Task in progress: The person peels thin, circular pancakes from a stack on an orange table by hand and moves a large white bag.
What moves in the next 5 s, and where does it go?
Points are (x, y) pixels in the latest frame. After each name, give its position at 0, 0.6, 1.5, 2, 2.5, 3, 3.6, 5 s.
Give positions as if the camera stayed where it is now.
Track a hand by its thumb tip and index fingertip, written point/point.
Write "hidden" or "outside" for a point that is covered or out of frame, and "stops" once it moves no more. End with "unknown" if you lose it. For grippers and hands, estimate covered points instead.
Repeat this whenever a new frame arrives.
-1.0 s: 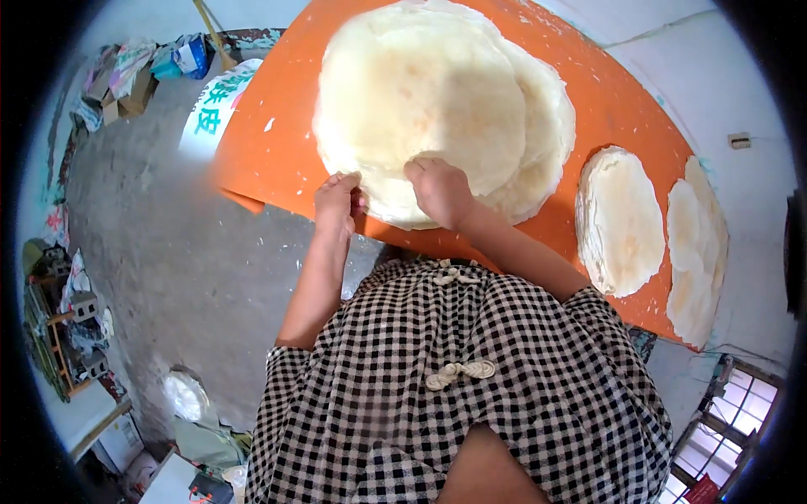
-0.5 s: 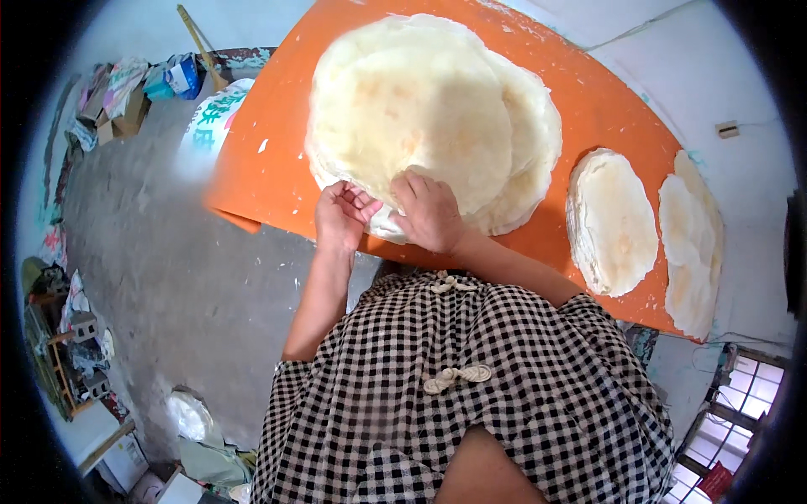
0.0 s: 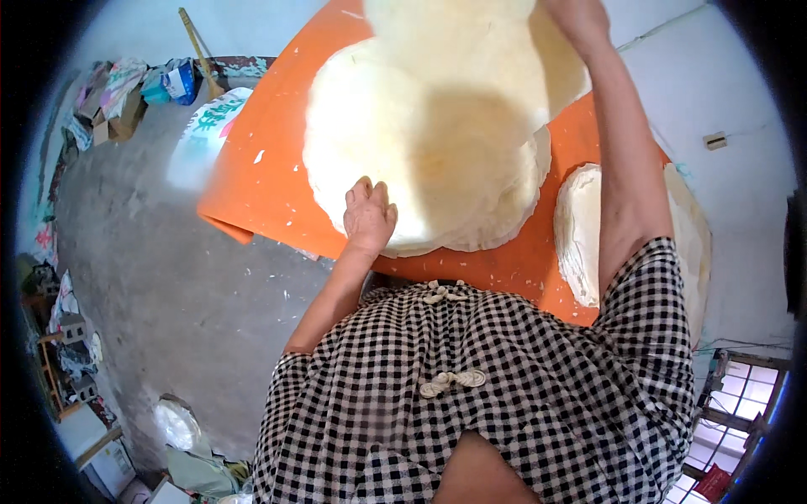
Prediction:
bunch of thin round pancakes: (477, 44) (469, 44) (403, 140) (402, 137) (454, 51) (410, 144) (409, 149) (411, 103)
left hand: (389, 210)/(382, 187) (349, 226)/(338, 217) (341, 208)/(343, 204) (349, 201)/(350, 198) (335, 222)/(334, 224) (340, 222)/(342, 225) (343, 208)/(348, 208) (358, 157)/(357, 160)
right hand: outside (486, 68)/(474, 58) (395, 217)/(393, 206) (387, 226)/(389, 206) (480, 74)/(470, 60) (408, 219)/(405, 213) (397, 229)/(399, 214) (413, 151)/(409, 152)

